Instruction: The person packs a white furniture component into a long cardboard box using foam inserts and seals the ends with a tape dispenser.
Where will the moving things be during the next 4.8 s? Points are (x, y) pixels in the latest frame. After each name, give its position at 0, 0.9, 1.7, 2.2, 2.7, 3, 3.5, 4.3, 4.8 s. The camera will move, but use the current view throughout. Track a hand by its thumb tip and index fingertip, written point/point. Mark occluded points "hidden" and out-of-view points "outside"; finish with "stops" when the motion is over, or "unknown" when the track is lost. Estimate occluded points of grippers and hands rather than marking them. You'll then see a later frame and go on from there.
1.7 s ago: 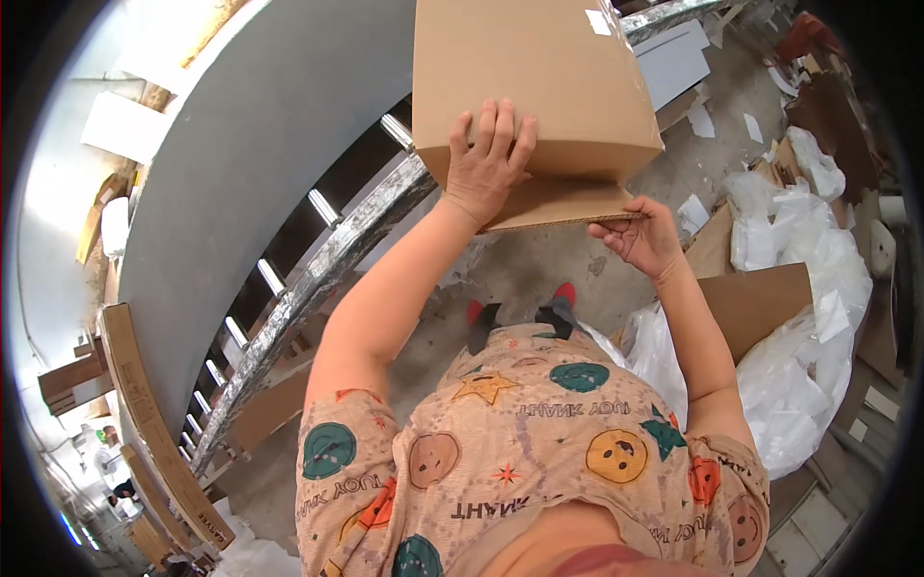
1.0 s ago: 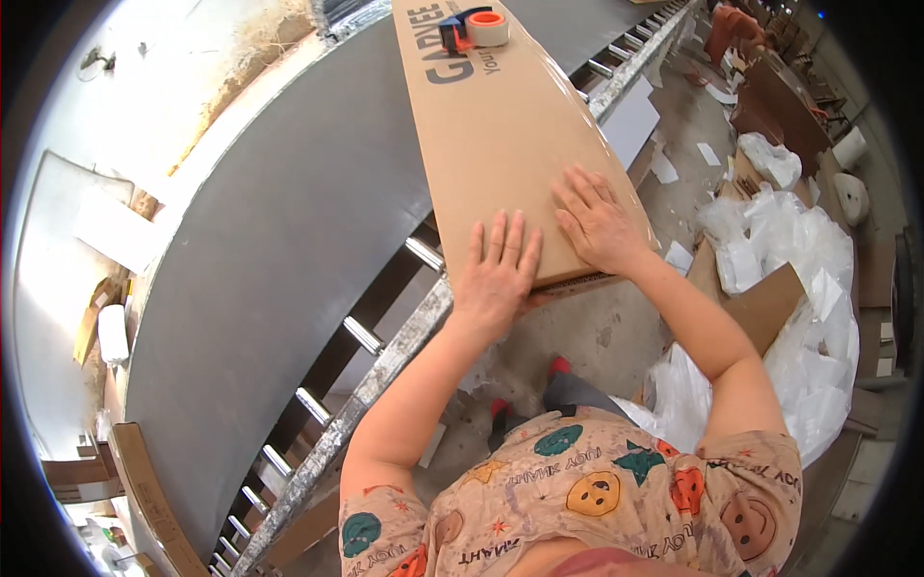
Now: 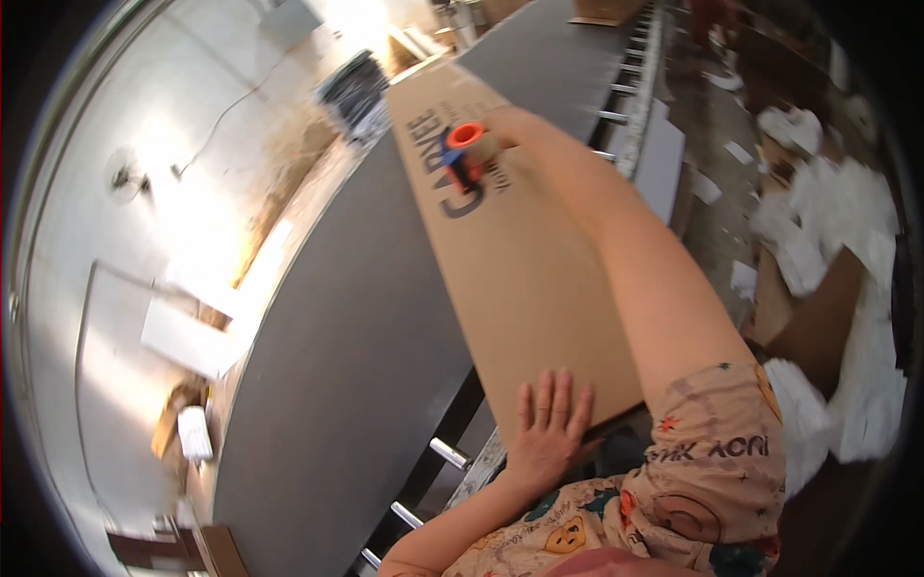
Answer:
long GARVEE cardboard box: (508, 238) (513, 249) (509, 271) (516, 288) (487, 288) (478, 306) (544, 274) (532, 282) (478, 305)
orange and blue tape dispenser: (466, 153) (598, 205) (486, 576) (574, 543) (732, 451) (711, 520) (648, 564) (706, 538) (769, 368)
left hand: (597, 437)/(584, 386) (585, 462)/(579, 414) (567, 472)/(553, 447) (569, 465)/(591, 415) (437, 439)/(453, 425) (455, 455)/(473, 437) (611, 436)/(616, 403) (736, 398)/(753, 359) (725, 369)/(717, 356)
right hand: (506, 143)/(493, 134) (622, 199)/(626, 200) (550, 449)/(576, 400) (593, 494)/(615, 470) (742, 363)/(713, 366) (718, 472)/(700, 462) (669, 518)/(681, 484) (699, 500)/(692, 489) (727, 333)/(714, 340)

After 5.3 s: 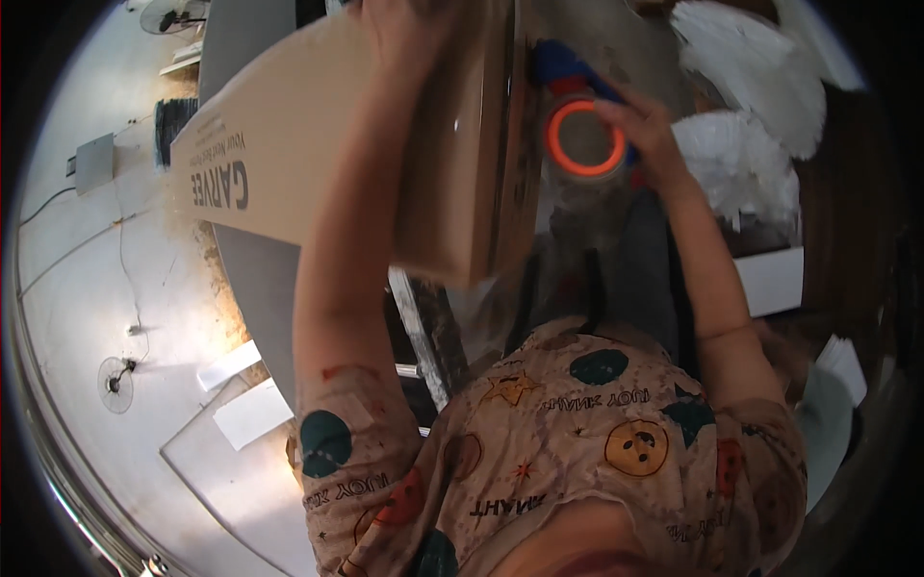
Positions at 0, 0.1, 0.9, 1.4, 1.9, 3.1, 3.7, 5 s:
long GARVEE cardboard box: (310, 159) (310, 141) (316, 147) (314, 163) (321, 208) outside stops
orange and blue tape dispenser: (580, 118) (559, 245) (609, 282) (626, 165) (656, 131) outside outside hidden
left hand: outside outside (567, 201)/(572, 145) (545, 22)/(526, 27) (586, 134)/(537, 134) (485, 47)/(484, 65) (447, 46)/(451, 58) outside
right hand: (603, 130)/(588, 101) (575, 247)/(577, 194) (615, 265)/(604, 257) (642, 146)/(632, 152) (677, 128)/(651, 114) outside outside unknown

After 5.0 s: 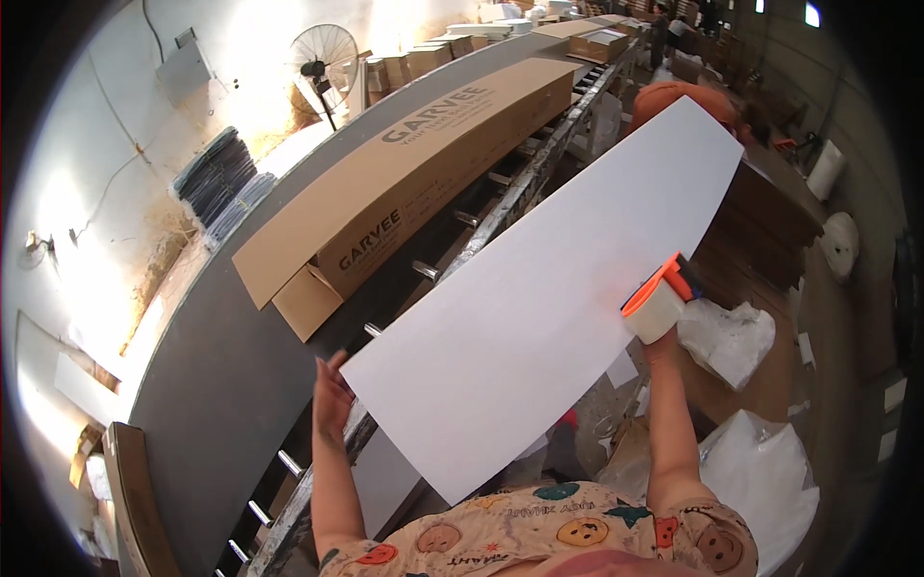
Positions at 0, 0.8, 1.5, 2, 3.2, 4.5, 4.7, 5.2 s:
long GARVEE cardboard box: (426, 166) (390, 148) (402, 208) (397, 209) (500, 110) (495, 118) (497, 117) (374, 309)
orange and blue tape dispenser: (660, 300) (572, 152) (433, 130) (412, 139) (621, 206) (548, 111) (545, 107) (542, 86)
long white foam sheet: (556, 296) (496, 182) (388, 177) (373, 185) (518, 112) stops
left hand: (314, 363)/(343, 356) (218, 211)/(230, 226) (295, 219)/(254, 233) (345, 218)/(322, 222) (485, 137)/(461, 143) (454, 159)/(442, 157) (448, 159)/(435, 158) (447, 170)/(431, 165)
right hand: (644, 306)/(641, 289) (563, 165)/(563, 160) (433, 139)/(433, 139) (413, 149)/(411, 148) (626, 212)/(629, 217) (549, 113)/(548, 118) (540, 104)/(540, 110) (518, 110)/(512, 107)

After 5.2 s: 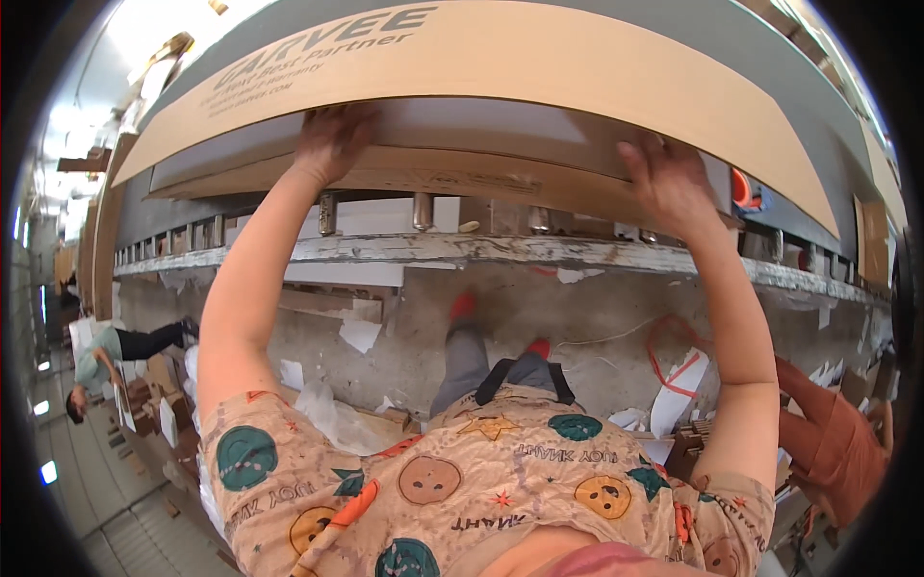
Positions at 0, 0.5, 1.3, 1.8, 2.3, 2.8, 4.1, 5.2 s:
long GARVEE cardboard box: (476, 94) (476, 94) (476, 94) (476, 94) (397, 105) (398, 108) (419, 84) (410, 89)
orange and blue tape dispenser: (745, 190) hidden hidden hidden hidden hidden hidden (644, 254)
left hand: (368, 126)/(365, 96) (388, 119)/(388, 80) (219, 144)/(216, 123) (166, 172)/(164, 165) (249, 190)/(242, 179) (296, 185)/(286, 168) (387, 181)/(401, 125) (386, 174)/(398, 124)
right hand: (636, 150)/(638, 131) (526, 141)/(516, 113) (461, 141)/(474, 123) (452, 145)/(466, 124) (330, 134)/(343, 111) (369, 188)/(337, 126) (408, 11)/outside (634, 250)/(634, 252)

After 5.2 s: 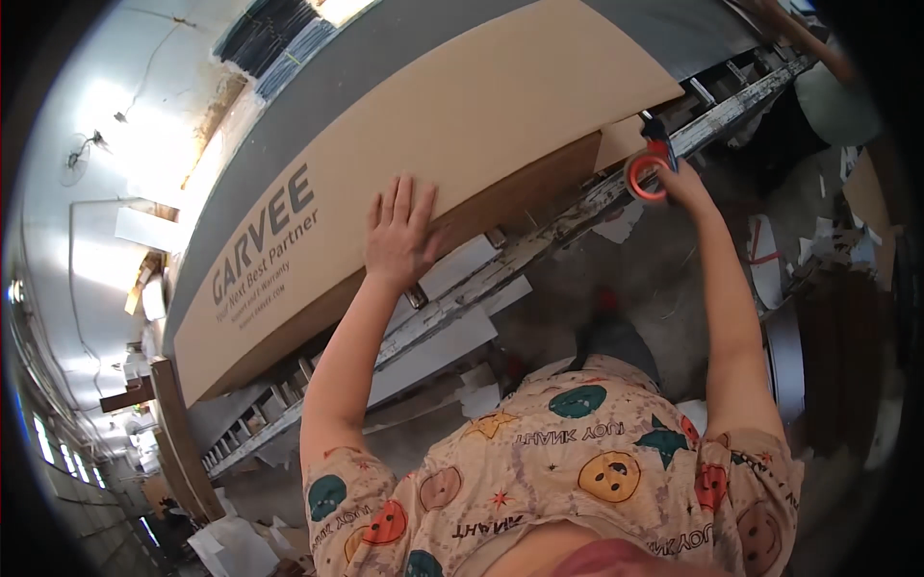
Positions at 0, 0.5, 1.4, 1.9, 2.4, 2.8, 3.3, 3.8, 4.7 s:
long GARVEE cardboard box: (397, 180) (385, 197) (370, 189) (340, 215) stops
orange and blue tape dispenser: (651, 164) (478, 139) (524, 246) (517, 335) (259, 262) (372, 358) (371, 335) (324, 405) (266, 394)
left hand: (438, 232)/(424, 187) (449, 221)/(446, 188) (482, 211)/(495, 153) (326, 305)/(293, 284) (316, 313)/(294, 299) (312, 319)/(295, 302) (337, 297)/(311, 247) (240, 374)/(220, 364) (237, 380)/(226, 371)
right hand: (643, 167)/(644, 170) (458, 128)/(486, 100) (503, 244)/(511, 214) (504, 340)/(503, 296) (237, 275)/(258, 237) (363, 365)/(370, 333) (351, 337)/(363, 312) (308, 408)/(319, 382) (262, 401)/(268, 384)

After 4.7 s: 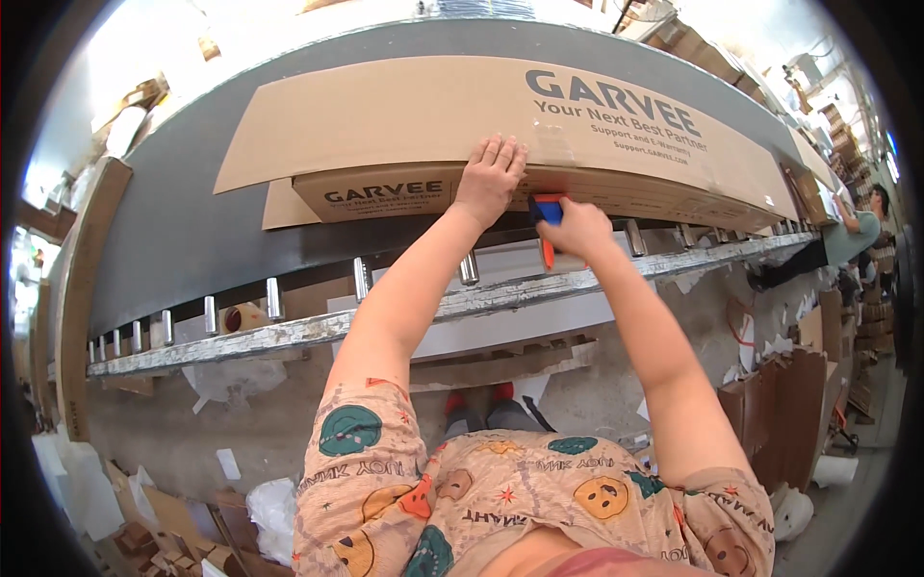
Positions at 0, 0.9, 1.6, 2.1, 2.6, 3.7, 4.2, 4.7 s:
orange and blue tape dispenser: (547, 225) (394, 255) (325, 248) (362, 319) (517, 334) (305, 206) (315, 203) (703, 215)
left hand: (517, 174)/(520, 149) (322, 191)/(307, 161) (301, 201)/(292, 173) (318, 213)/(302, 149) (410, 315)/(438, 326) (211, 213)/(195, 223) (222, 197)/(189, 218) (449, 167)/(404, 182)
right hand: (543, 229)/(565, 214) (380, 249)/(398, 219) (312, 256)/(341, 233) (349, 310)/(368, 285) (538, 336)/(510, 295) (328, 227)/(300, 194) (288, 245)/(277, 233) (711, 239)/(705, 213)

